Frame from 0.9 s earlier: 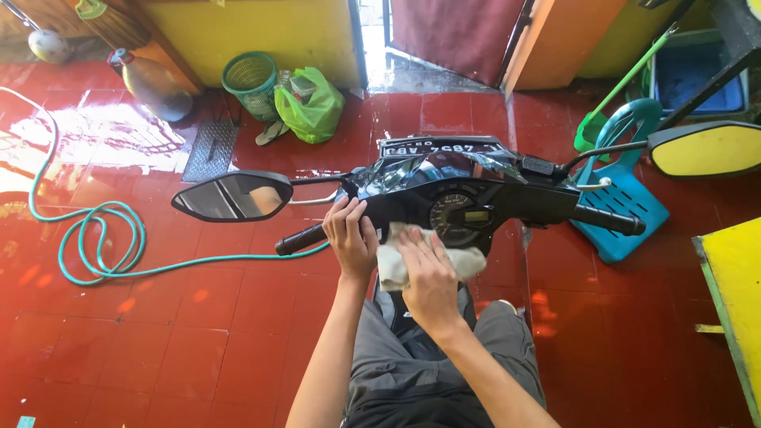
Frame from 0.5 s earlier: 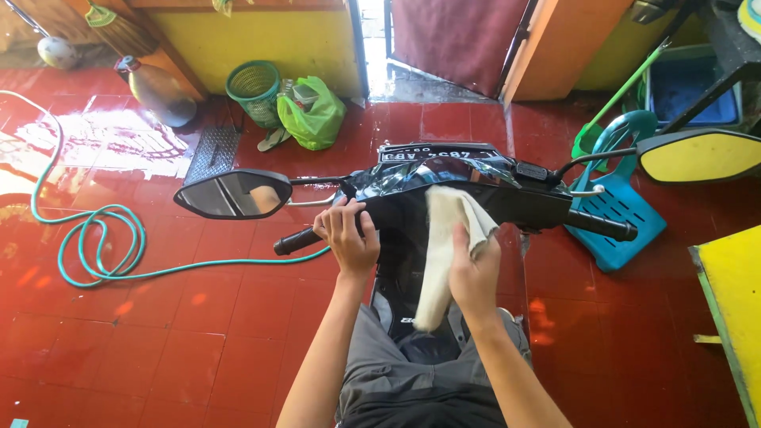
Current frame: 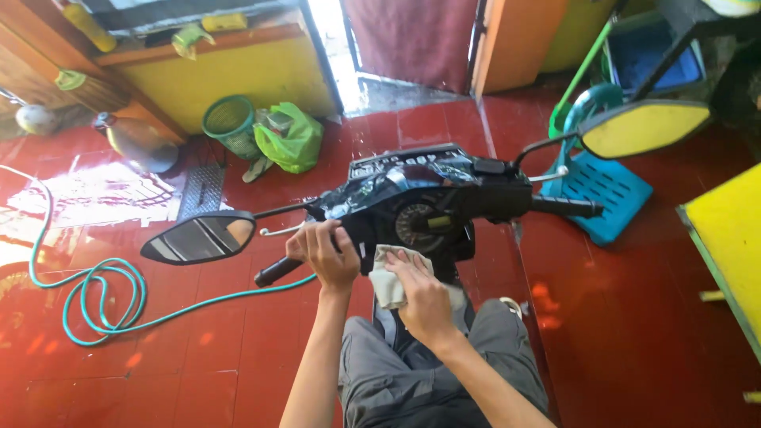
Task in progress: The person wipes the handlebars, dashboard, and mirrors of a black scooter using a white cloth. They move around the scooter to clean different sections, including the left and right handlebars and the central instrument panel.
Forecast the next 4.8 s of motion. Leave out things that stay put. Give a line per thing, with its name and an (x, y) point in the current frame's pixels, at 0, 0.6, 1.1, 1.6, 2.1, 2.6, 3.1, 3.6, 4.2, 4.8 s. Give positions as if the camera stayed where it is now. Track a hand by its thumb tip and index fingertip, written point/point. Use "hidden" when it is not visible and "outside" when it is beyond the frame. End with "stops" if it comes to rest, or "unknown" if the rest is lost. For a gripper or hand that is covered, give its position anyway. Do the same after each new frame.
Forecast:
white cloth: (396, 273) (471, 226) (448, 304) (432, 230) (513, 242) (437, 307) (434, 282) (552, 214) (488, 286) (485, 263)
left hand: (339, 231)/(341, 225) (384, 194)/(383, 188) (382, 193)/(383, 190) (380, 194)/(382, 189) (380, 194)/(382, 189) (387, 194)/(387, 189) (479, 200)/(476, 184) (486, 197)/(480, 176) (480, 193)/(480, 174) (475, 192)/(479, 176)
right hand: (398, 280)/(383, 265) (473, 218)/(476, 198) (462, 310)/(454, 274) (438, 227)/(433, 210) (518, 231)/(520, 213) (447, 297)/(440, 285) (435, 278)/(436, 257) (545, 207)/(549, 189) (491, 287)/(495, 264) (487, 261)/(485, 257)

